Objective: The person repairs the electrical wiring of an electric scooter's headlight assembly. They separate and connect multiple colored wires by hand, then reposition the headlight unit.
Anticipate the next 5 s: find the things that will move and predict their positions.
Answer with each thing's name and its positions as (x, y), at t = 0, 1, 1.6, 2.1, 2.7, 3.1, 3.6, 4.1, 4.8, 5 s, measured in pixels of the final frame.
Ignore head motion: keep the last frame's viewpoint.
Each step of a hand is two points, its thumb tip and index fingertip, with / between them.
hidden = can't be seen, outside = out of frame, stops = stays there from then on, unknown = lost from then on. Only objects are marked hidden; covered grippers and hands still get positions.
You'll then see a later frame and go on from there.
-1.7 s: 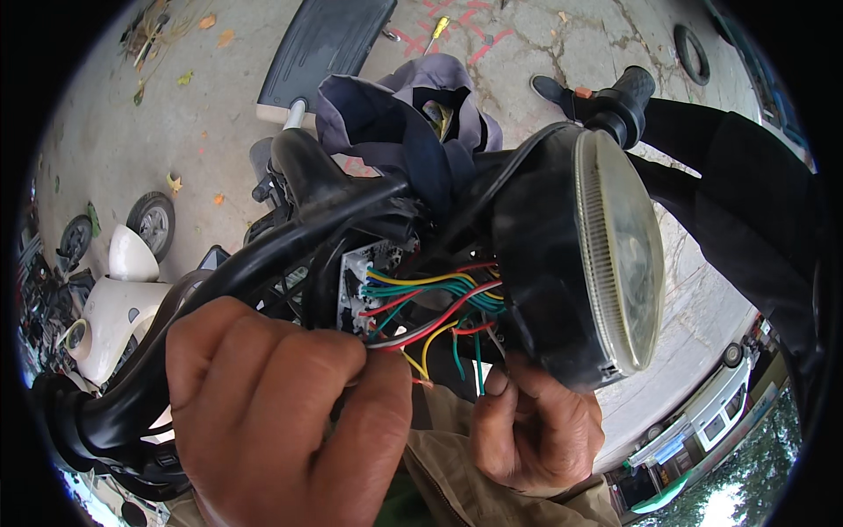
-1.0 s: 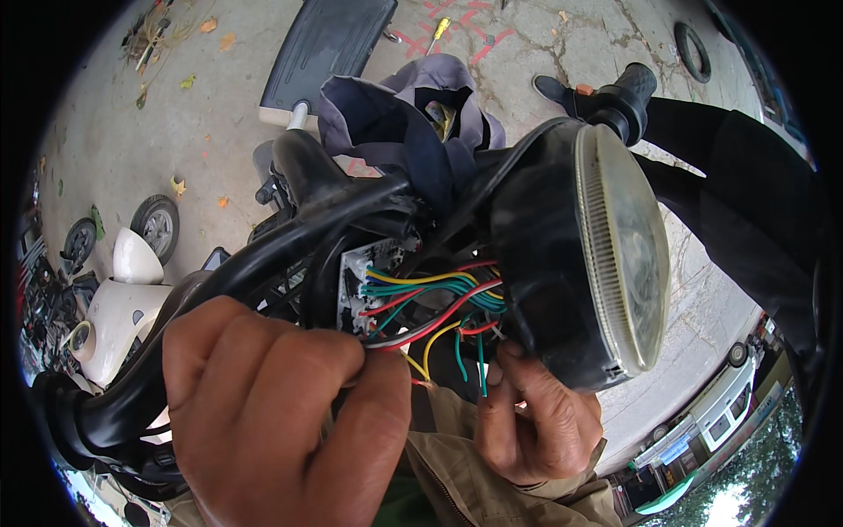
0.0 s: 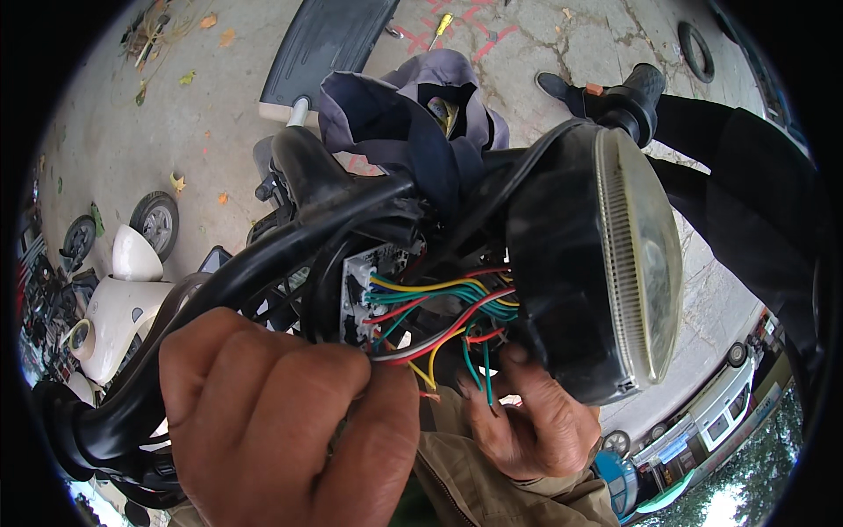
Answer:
bundle of colored headlight wires: (443, 320) (423, 323) (422, 326) (411, 323) (407, 314) (397, 309) (385, 314) (394, 308) (390, 312) (390, 315)
left hand: (382, 395)/(392, 362) (366, 388)/(371, 386) (368, 395)/(384, 387) (376, 389)/(384, 381) (327, 385)/(355, 369) (337, 365)/(334, 355) (324, 365)/(323, 353) (332, 367)/(332, 359) (326, 366)/(317, 350) (321, 361)/(314, 346)
right hand: (474, 373)/(498, 345) (486, 368)/(492, 346) (487, 374)/(491, 355) (476, 385)/(479, 346) (482, 369)/(486, 344) (462, 354)/(484, 348) (449, 358)/(473, 350) (452, 358)/(478, 348) (451, 363)/(483, 347) (446, 361)/(482, 344)

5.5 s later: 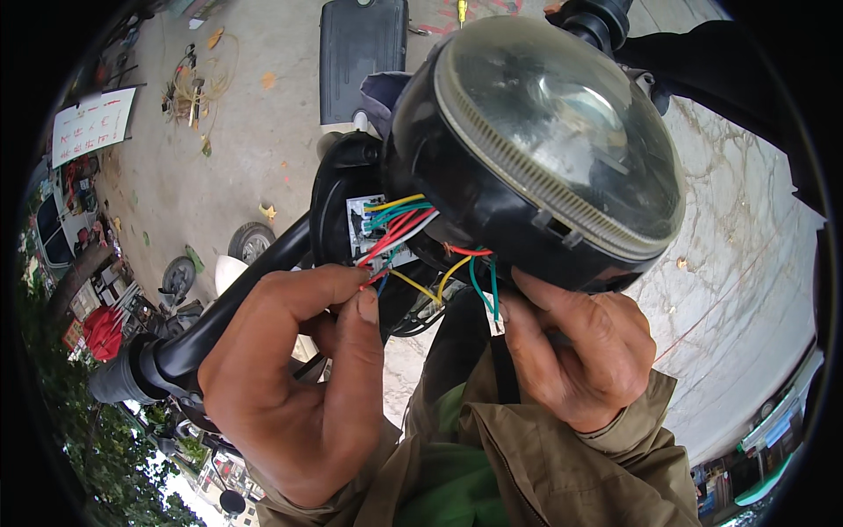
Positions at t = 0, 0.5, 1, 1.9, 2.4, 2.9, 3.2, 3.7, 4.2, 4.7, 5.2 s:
bundle of colored headlight wires: (419, 246) (420, 247) (425, 249) (434, 254) (405, 254) (420, 252) (438, 246) (447, 243) (438, 240) (440, 243) (450, 240)
left hand: (355, 291)/(350, 284) (364, 302)/(356, 289) (363, 295)/(359, 289) (360, 306)/(362, 296) (348, 298)/(344, 289) (352, 297)/(349, 287) (360, 298)/(360, 284) (367, 293)/(369, 283) (388, 300)/(378, 283) (385, 304)/(389, 304) (395, 322)/(406, 303)
right hand: (503, 304)/(521, 283) (503, 312)/(518, 281) (514, 310)/(527, 280) (526, 325)/(530, 303) (516, 317)/(538, 309) (524, 319)/(536, 301) (550, 311)/(548, 284) (539, 297)/(548, 266) (525, 308)/(543, 278) (516, 324)/(535, 302) (522, 320)/(529, 306)

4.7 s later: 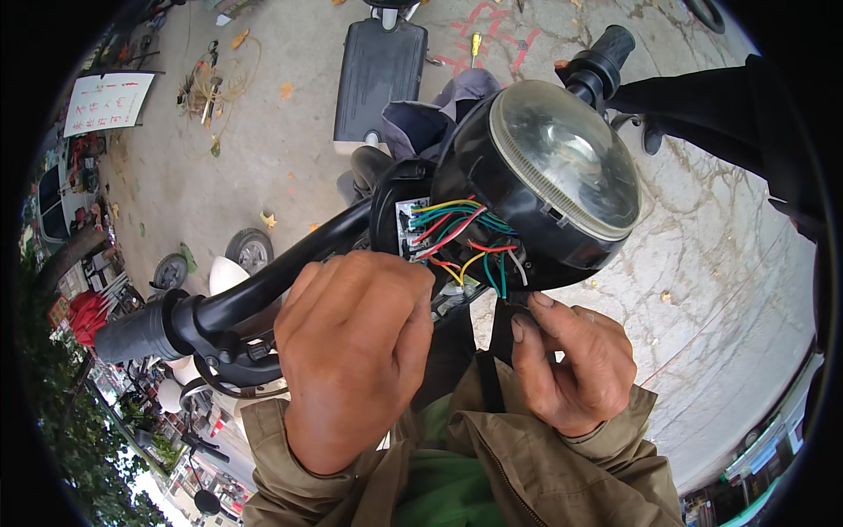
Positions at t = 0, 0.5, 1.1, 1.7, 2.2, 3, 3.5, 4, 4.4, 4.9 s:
bundle of colored headlight wires: (461, 241) (467, 241) (459, 246) (461, 248) (465, 248) (464, 230) (476, 215) (465, 204) (468, 200) (471, 205)
left hand: (409, 290)/(418, 285) (416, 306)/(432, 285) (405, 316)/(419, 305) (422, 334)/(430, 309) (430, 338)/(437, 304) (439, 273)/(443, 246) (452, 254)/(450, 234) (447, 243)/(452, 219) (441, 234)/(443, 211) (449, 246)/(453, 222)
right hand: (515, 316)/(534, 290) (519, 316)/(527, 298) (499, 314)/(515, 284) (503, 313)/(515, 282) (506, 313)/(523, 284) (492, 290)/(506, 244) (491, 262)/(503, 228) (478, 250)/(497, 238) (483, 242)/(496, 239) (489, 237)/(503, 255)

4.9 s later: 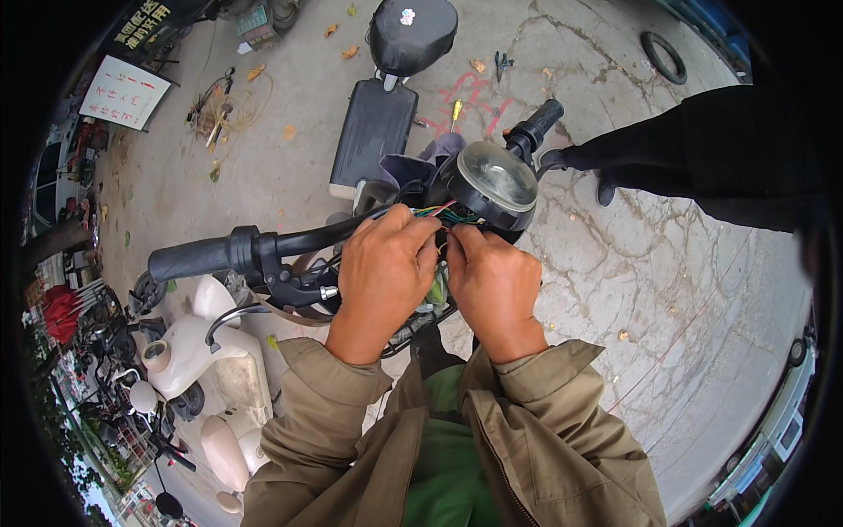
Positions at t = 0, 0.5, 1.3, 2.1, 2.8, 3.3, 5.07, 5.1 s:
bundle of colored headlight wires: (444, 216) (436, 223) (428, 224) (438, 222) (446, 231) stops
right hand: (454, 237)/(463, 249) (446, 246)/(453, 244) (450, 250)/(454, 244) (451, 247)/(458, 240) (522, 296)/(525, 289) (472, 276)/(465, 272) (480, 292)/(491, 281) (474, 294)/(484, 282)

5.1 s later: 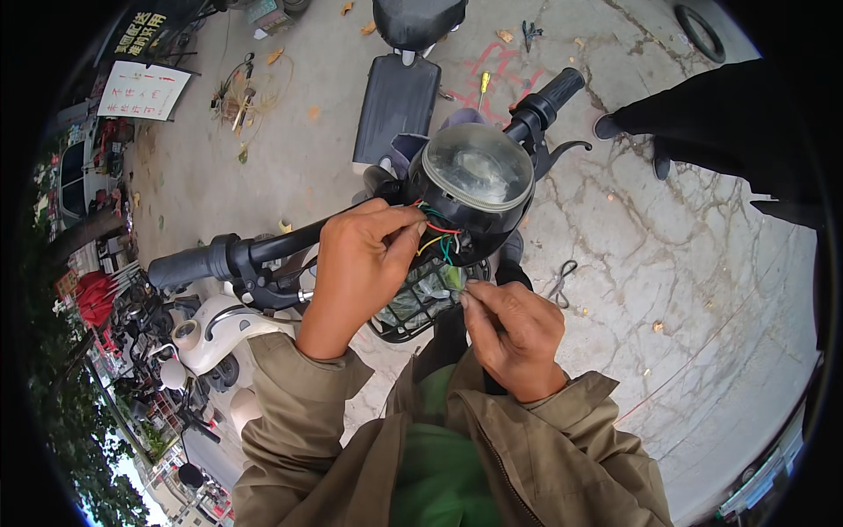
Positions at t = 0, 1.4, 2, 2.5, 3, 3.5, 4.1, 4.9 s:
right hand: (469, 295)/(478, 284) (423, 304)/(425, 261) (421, 288)/(422, 236) (460, 294)/(482, 278) (463, 279)/(475, 268) (465, 284)/(482, 267) (444, 273)/(441, 245) (437, 255)/(438, 235)

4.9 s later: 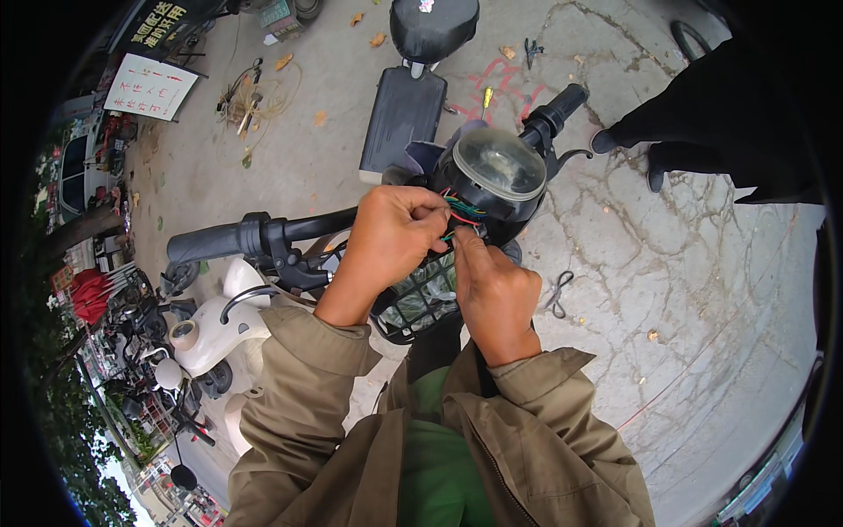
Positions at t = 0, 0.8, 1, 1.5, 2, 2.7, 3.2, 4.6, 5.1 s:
right hand: (455, 248)/(458, 228) (465, 257)/(458, 232) (465, 258)/(459, 235) (459, 254)/(458, 239) (461, 254)/(457, 233) (457, 250)/(456, 234) (458, 257)/(456, 233) (455, 253)/(453, 234) (464, 272)/(462, 254)

